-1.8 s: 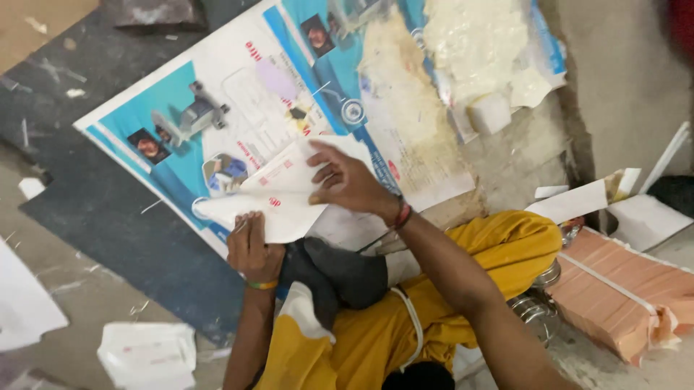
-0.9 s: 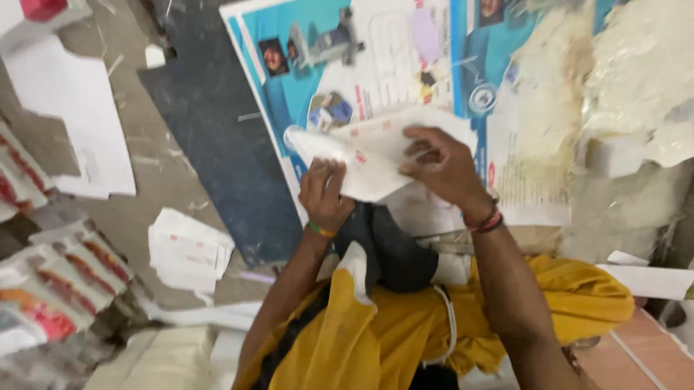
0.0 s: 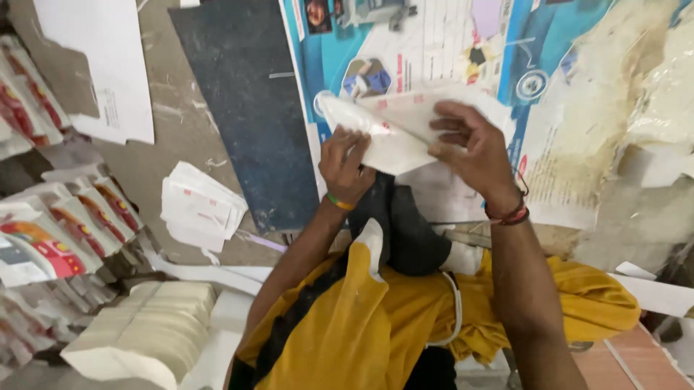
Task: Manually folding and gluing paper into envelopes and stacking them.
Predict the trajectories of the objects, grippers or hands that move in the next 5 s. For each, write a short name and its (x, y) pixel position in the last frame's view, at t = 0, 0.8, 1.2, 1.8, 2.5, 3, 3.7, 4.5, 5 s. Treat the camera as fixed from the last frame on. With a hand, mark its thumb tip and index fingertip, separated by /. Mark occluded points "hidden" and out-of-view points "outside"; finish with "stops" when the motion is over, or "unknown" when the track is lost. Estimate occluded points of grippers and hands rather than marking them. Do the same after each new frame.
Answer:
stack of white paper envelopes with red print: (407, 130) (406, 121) (405, 115) (404, 114) (401, 106) (398, 104) (389, 103) (387, 107) (376, 107)
left hand: (366, 157)/(364, 136) (363, 151)/(357, 130) (365, 143)/(355, 125) (364, 156)/(353, 137) (364, 145)/(349, 129) (363, 136)/(344, 119) (361, 151)/(344, 117) (345, 146)/(339, 126) (339, 149)/(338, 126)
right hand: (429, 147)/(438, 109) (435, 119)/(436, 105) (437, 106)/(443, 95) (410, 122)/(437, 87) (414, 107)/(431, 89) (418, 99)/(428, 88) (408, 91)/(410, 80) (410, 105)/(423, 93) (381, 121)/(395, 82)

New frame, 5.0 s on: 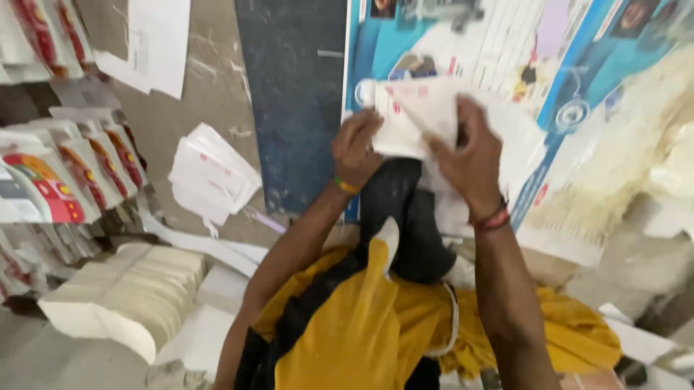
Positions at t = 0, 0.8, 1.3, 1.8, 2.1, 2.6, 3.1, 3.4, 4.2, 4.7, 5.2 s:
stack of white paper envelopes with red print: (425, 119) (428, 123) (428, 130) (426, 122) (457, 131) (465, 144) (465, 144) (470, 144) (477, 129) (464, 137) (427, 107)
left hand: (377, 153)/(383, 131) (387, 156)/(384, 132) (382, 155)/(397, 121) (399, 133)/(371, 88) (436, 143)/(444, 102) (426, 123)/(438, 94) (436, 151)/(444, 73) (442, 150)/(445, 81) (439, 147)/(446, 94) (437, 134)/(455, 77) (407, 136)/(379, 93)
right hand: (429, 134)/(452, 99) (439, 129)/(466, 96) (435, 141)/(441, 120) (423, 140)/(444, 112) (431, 157)/(441, 138) (452, 223)/(456, 207) (488, 203)/(480, 186) (463, 210)/(452, 201) (439, 176)/(466, 146) (467, 156)/(500, 136) (451, 130)/(460, 119)

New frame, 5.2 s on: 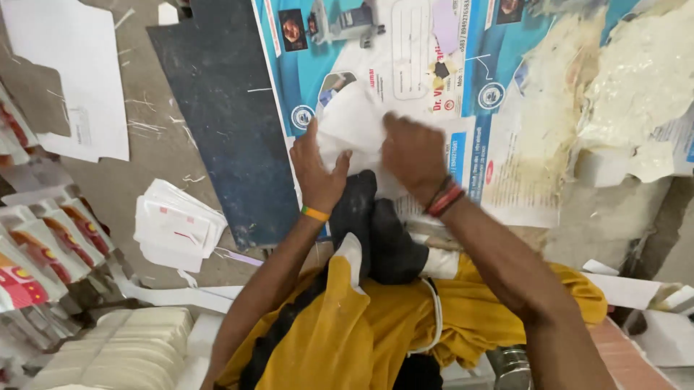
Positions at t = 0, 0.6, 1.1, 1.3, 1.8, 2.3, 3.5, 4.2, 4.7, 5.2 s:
stack of white paper envelopes with red print: (358, 128) (366, 159) (398, 182) (398, 149) (414, 180) (405, 211) (390, 165) (408, 192) (404, 179) (397, 176)
left hand: (348, 157)/(311, 123) (365, 114)/(357, 47) (342, 209)/(347, 148) (334, 188)/(338, 134) (373, 200)/(358, 131) (376, 187)/(369, 147) (392, 117)/(386, 102) (383, 180)/(356, 121) (375, 171)/(377, 153) (377, 161)/(380, 148)
right hand: (385, 143)/(390, 133) (421, 168)/(417, 155) (413, 211)/(451, 141) (461, 195)/(477, 149) (453, 190)/(461, 155) (473, 206)/(448, 193) (404, 161)/(427, 152) (449, 212)/(458, 156) (383, 236)/(381, 200) (380, 229)/(387, 195)

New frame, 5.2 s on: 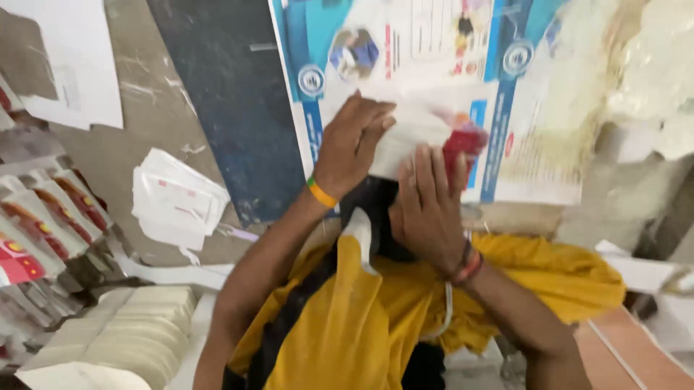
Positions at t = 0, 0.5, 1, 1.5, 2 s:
stack of white paper envelopes with red print: (418, 141) (436, 143) (430, 86) (429, 86) (436, 115)
left hand: (397, 124)/(401, 109) (397, 113)/(397, 104) (379, 110)/(370, 100) (412, 130)/(376, 48) (405, 130)/(387, 101)
right hand: (396, 199)/(405, 163) (402, 197)/(398, 174) (461, 154)/(486, 127) (451, 120)/(477, 81) (442, 141)/(434, 122)

